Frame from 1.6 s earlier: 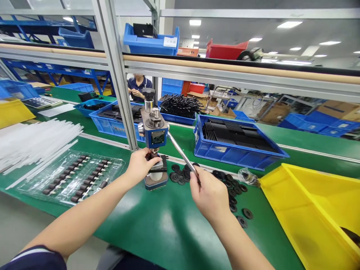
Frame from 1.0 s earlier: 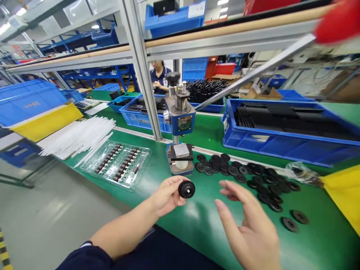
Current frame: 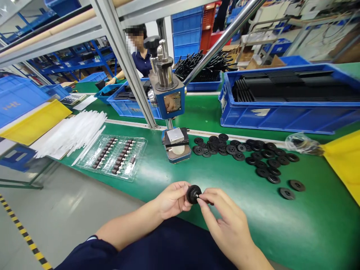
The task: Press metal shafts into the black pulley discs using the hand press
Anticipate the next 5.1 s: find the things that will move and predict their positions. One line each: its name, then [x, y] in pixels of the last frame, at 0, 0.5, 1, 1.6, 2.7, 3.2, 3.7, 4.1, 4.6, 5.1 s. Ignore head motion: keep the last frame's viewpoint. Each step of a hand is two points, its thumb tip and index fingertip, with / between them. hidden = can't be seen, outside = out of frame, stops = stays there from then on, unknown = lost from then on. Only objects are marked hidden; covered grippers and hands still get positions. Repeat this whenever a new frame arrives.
black pulley and shaft assembly: [193, 194] [193, 197] [191, 196] [194, 202] [264, 206] hidden hidden hidden hidden hidden
dark cylindrical shaft with white tip: [133, 160] [133, 160] [133, 160] [133, 160] [133, 160] [133, 160] [133, 162] [128, 158] [191, 186] [191, 189]
flat black pulley disc: hidden hidden hidden hidden hidden hidden hidden hidden [234, 173] [199, 184]
left hand: [188, 185]/[191, 190] [190, 188]/[191, 194] [186, 183]/[192, 196] [191, 187]/[195, 206] [198, 199]/[200, 206] [189, 193]/[188, 190] [135, 160]/[134, 161] [133, 157]/[129, 153] [197, 192]/[195, 186] [195, 194]/[196, 189]
right hand: [204, 203]/[201, 199] [205, 202]/[204, 205] [205, 206]/[205, 195] [197, 212]/[197, 195] [261, 214]/[270, 199] unknown

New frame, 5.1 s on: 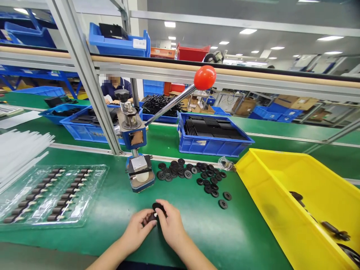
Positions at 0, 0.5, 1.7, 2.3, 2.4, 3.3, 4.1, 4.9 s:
dark cylindrical shaft with white tip: [152, 217] [152, 215] [149, 208] [146, 208] [146, 207] [141, 204] [150, 222] [151, 224]
flat black pulley disc: [159, 208] [158, 212] [150, 207] [147, 207] [147, 206] [142, 203] [151, 220] [150, 222]
grooved black pulley disc: [223, 204] [223, 204] [206, 210] [182, 202] [182, 202] [156, 225] [160, 228] [152, 225]
left hand: [156, 221]/[157, 215] [155, 219]/[157, 215] [151, 214]/[151, 210] [150, 213]/[148, 210] [149, 213]/[147, 209] [148, 209]/[148, 206] [151, 224]/[156, 220] [151, 225]/[158, 218]
right hand: [158, 209]/[155, 200] [160, 212]/[154, 204] [201, 213]/[201, 205] [178, 204]/[185, 197] [175, 206]/[184, 197] [152, 232]/[154, 218] [157, 234]/[158, 217] [149, 230]/[152, 215]

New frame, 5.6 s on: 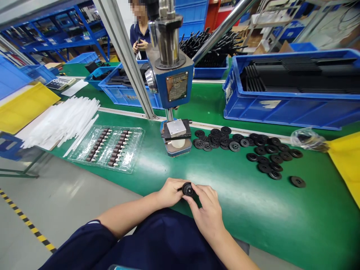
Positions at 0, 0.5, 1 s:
dark cylindrical shaft with white tip: [187, 190] [189, 182] [172, 138]
flat black pulley disc: [187, 188] [190, 183] [174, 139]
grooved black pulley disc: [188, 191] [193, 180] [176, 139]
left hand: [187, 190]/[196, 189] [192, 192]/[187, 182] [174, 139]/[172, 132]
right hand: [188, 196]/[191, 185] [204, 188]/[204, 178] [208, 187]/[207, 182]

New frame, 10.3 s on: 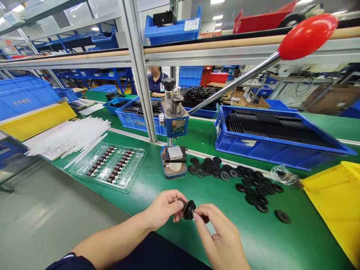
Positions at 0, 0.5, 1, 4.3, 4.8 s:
dark cylindrical shaft with white tip: [187, 209] [183, 203] [182, 203] hidden hidden
flat black pulley disc: [188, 210] [182, 203] [182, 203] hidden hidden
grooved black pulley disc: [191, 210] [183, 203] [182, 203] hidden hidden
left hand: [183, 201]/[185, 203] [180, 193]/[181, 205] [181, 195]/[181, 210] unknown
right hand: [198, 215]/[195, 218] [209, 230]/[203, 222] unknown

